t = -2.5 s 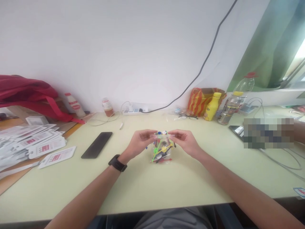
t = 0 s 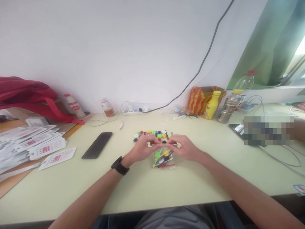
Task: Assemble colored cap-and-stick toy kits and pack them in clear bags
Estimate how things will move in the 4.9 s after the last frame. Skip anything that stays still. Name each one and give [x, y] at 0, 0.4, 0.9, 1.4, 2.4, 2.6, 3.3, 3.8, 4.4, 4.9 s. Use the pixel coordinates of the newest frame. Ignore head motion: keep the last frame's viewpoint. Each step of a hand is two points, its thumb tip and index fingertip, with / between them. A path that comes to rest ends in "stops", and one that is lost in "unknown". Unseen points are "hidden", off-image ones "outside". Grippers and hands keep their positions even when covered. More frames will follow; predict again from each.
clear bag of colored toy parts: [164, 158] [167, 161] [181, 167] [210, 122] [208, 124] stops
black cap: [164, 142] [164, 142] [164, 142] [164, 142] [164, 151] [164, 150] [164, 145] [165, 145] stops
black stick: hidden [173, 138] [173, 138] [173, 138] [175, 141] [179, 143] [171, 144] [170, 144] [169, 144] [168, 149]
left hand: [164, 145]/[161, 149] [163, 147]/[157, 150] [172, 155]/[169, 160] [163, 144]/[165, 146] [165, 153]/[166, 152] [166, 154]/[166, 151] [170, 152]/[169, 143] [168, 150]/[170, 146] [167, 150]/[170, 148] [169, 149]/[170, 145]
right hand: [167, 145]/[169, 150] [172, 148]/[174, 153] [187, 157]/[195, 163] [213, 121]/[214, 126] [180, 141]/[176, 144] [182, 143]/[181, 146] [171, 146]/[170, 148] [170, 145]/[169, 146] [172, 142]/[170, 142] [174, 138]/[171, 136]

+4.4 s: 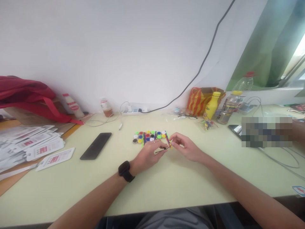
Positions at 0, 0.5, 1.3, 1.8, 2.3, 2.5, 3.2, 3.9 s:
black stick: [170, 144] [169, 149] [166, 145] [169, 148] [168, 146] [169, 146] [171, 147] [188, 134]
left hand: [167, 151]/[170, 149] [169, 150]/[170, 145] [166, 144]/[165, 142] [168, 150]/[166, 145] [168, 147]/[166, 143] [168, 148]/[166, 144] [170, 154]/[169, 141] [160, 148]/[162, 141]
right hand: [172, 143]/[170, 142] [174, 138]/[171, 136] [178, 136]/[186, 152] [170, 147]/[170, 144] [176, 139]/[184, 156] [174, 141]/[179, 148] [171, 145]/[176, 152] [191, 137]/[192, 141]

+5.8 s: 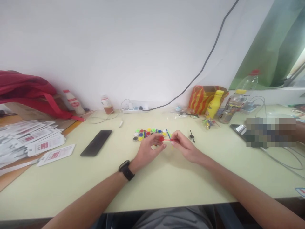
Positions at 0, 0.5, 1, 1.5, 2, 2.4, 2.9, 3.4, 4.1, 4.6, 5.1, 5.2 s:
red cap: [161, 139] [164, 142] [164, 145] [165, 146] [166, 145] [166, 147] [166, 145] [166, 143] stops
red stick: [170, 140] [170, 142] [169, 144] stops
left hand: [167, 146]/[165, 138] [168, 146]/[169, 140] [169, 146]/[169, 145] [169, 147]/[169, 145] [169, 149]/[169, 147] [170, 151]/[170, 150] [169, 149]/[169, 148] [167, 144]/[166, 141] [168, 145]/[165, 142] stops
right hand: [173, 141]/[173, 142] [170, 143]/[167, 141] [171, 145]/[169, 147] [172, 145]/[173, 150] [172, 148]/[171, 150] [171, 149]/[171, 151] [172, 147]/[171, 149] [174, 141]/[170, 132] [172, 143]/[177, 148] [171, 144]/[169, 137] [175, 139]/[183, 153] [173, 141]/[180, 151]

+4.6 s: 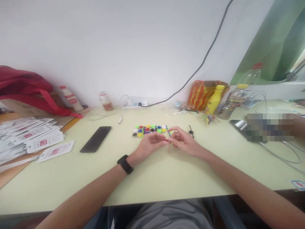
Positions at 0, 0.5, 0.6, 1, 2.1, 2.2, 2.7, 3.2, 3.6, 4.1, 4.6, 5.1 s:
red cap: [167, 141] [166, 139] [167, 140] [167, 141] [184, 145] [187, 140] hidden hidden hidden hidden hidden hidden
red stick: [169, 143] [168, 140] [169, 141] [168, 142] [181, 145] [185, 138] [185, 129] hidden hidden hidden hidden hidden
green cap: hidden hidden hidden hidden hidden hidden hidden hidden hidden [167, 145] [168, 144] [162, 138]
lime green stick: hidden hidden hidden hidden [171, 134] [171, 134] [171, 134] [171, 134] [171, 134] [171, 134] [174, 141] [171, 136]
left hand: [168, 144]/[165, 140] [168, 143]/[165, 139] [168, 143]/[165, 140] [168, 143]/[165, 139] [164, 139]/[164, 139] [164, 141]/[164, 140] [162, 144]/[163, 132] [164, 146]/[168, 137] [165, 147]/[168, 141] [166, 149]/[169, 146] [167, 147]/[168, 144] [167, 142]/[165, 138]
right hand: [171, 140]/[168, 133] [174, 135]/[182, 149] [172, 137]/[179, 146] [171, 142]/[170, 139] [190, 150]/[186, 146] [192, 142]/[190, 140] [185, 132]/[193, 135] [179, 134]/[185, 142] [190, 130]/[191, 141] [175, 138]/[169, 137] [175, 137]/[174, 140] [175, 136]/[176, 137]

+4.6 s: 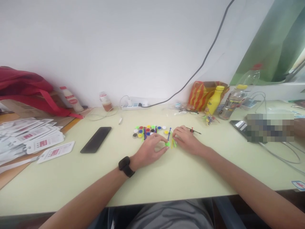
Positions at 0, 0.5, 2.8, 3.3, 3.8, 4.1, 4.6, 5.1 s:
green cap: [168, 144] [163, 139] [164, 138] [167, 138] [165, 138] [167, 141] stops
lime green stick: [174, 142] [171, 137] [166, 138] [169, 139] [168, 138] [169, 142] [170, 141] [170, 145]
left hand: [167, 148]/[169, 144] [167, 142]/[165, 138] [166, 141]/[166, 137] [168, 143]/[167, 138] [167, 140]/[165, 136] [168, 142]/[167, 138] [169, 143]/[168, 140] [169, 145]/[168, 141]

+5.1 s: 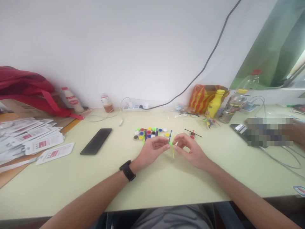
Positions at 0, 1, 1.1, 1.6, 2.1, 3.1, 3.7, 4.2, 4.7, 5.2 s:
green cap: [171, 144] [171, 145] [172, 145] [171, 144] [171, 144] [173, 145] [188, 134] [186, 137] [185, 137] hidden
lime green stick: [173, 148] [173, 146] [173, 147] [173, 146] [173, 146] [177, 151] [189, 135] [188, 138] hidden hidden
yellow cap: [167, 135] [167, 135] [167, 135] [167, 135] [167, 135] [167, 135] [167, 135] [167, 135] [167, 135] [167, 143]
left hand: [171, 147]/[170, 143] [171, 147]/[170, 143] [171, 147]/[170, 143] [171, 146]/[170, 143] [171, 146]/[170, 142] [172, 151]/[172, 143] [167, 151]/[172, 143] [171, 153]/[172, 137] [171, 154]/[173, 138] [166, 150]/[170, 144]
right hand: [176, 146]/[175, 142] [176, 147]/[173, 131] [175, 148]/[171, 132] [177, 149]/[176, 143] [179, 143]/[187, 152] [175, 149]/[183, 154] [188, 136]/[193, 140] [186, 138]/[189, 142] [182, 143]/[187, 142] [183, 140]/[181, 138]

